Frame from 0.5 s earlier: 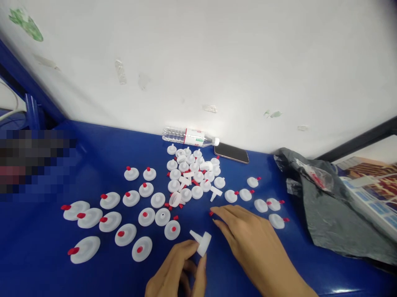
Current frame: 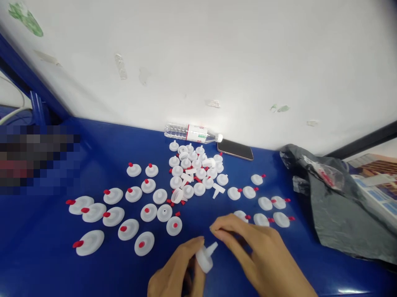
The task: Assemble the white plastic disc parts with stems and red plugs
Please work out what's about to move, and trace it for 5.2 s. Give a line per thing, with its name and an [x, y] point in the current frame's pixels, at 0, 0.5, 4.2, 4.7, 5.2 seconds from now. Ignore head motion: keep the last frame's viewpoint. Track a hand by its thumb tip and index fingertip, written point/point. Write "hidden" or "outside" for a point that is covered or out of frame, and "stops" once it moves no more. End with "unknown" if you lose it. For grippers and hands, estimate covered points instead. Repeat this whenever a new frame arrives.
white disc cap with stem: hidden [207, 250] [277, 223] stops
white disc cap with stem: [222, 179] [222, 179] [222, 179] [222, 179] [227, 196]
right hand: [219, 230]/[210, 233] [228, 242]/[220, 236] [293, 228]/[297, 220] [242, 190]/[241, 180] [233, 195]/[230, 196]

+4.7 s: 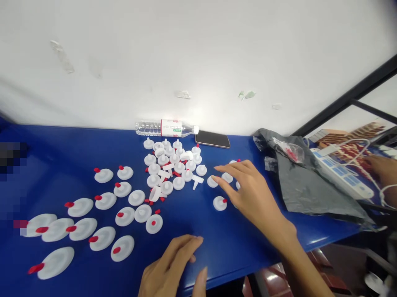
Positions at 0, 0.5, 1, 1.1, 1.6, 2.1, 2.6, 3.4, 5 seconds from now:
white disc cap with stem: [201, 170] [200, 186] [186, 245] [184, 246] [186, 247] [186, 248] [185, 243] [186, 241] hidden
right hand: [217, 178]/[216, 169] [206, 185]/[203, 186] [191, 185]/[185, 183] [185, 185]/[179, 179] [185, 181]/[184, 184] [184, 174]/[184, 180] [198, 197]/[198, 199] [199, 235]/[188, 244] [207, 188]/[200, 175]

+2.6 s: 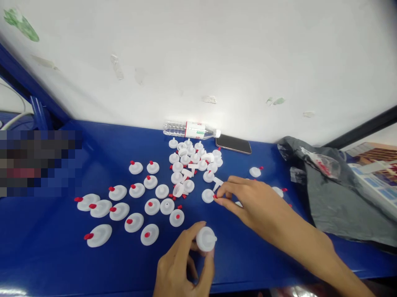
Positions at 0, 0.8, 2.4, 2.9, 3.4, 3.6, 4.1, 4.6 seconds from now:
white disc cap with stem: [206, 239] [209, 238] hidden [273, 225] stops
white disc cap with stem: [218, 182] [218, 182] [218, 182] [219, 230] [202, 234] [202, 235] stops
small red plug: [215, 196] [224, 196] [224, 196] [224, 196] [220, 196] [217, 194] hidden hidden
left hand: [208, 247]/[207, 225] [211, 248]/[210, 227] [215, 252]/[223, 236] unknown
right hand: [220, 198]/[219, 199] [224, 233]/[215, 240] [229, 190]/[222, 177] [228, 228]/[221, 212] [229, 198]/[223, 199] [225, 195]/[223, 201] [220, 195]/[218, 199] [215, 233]/[209, 231]

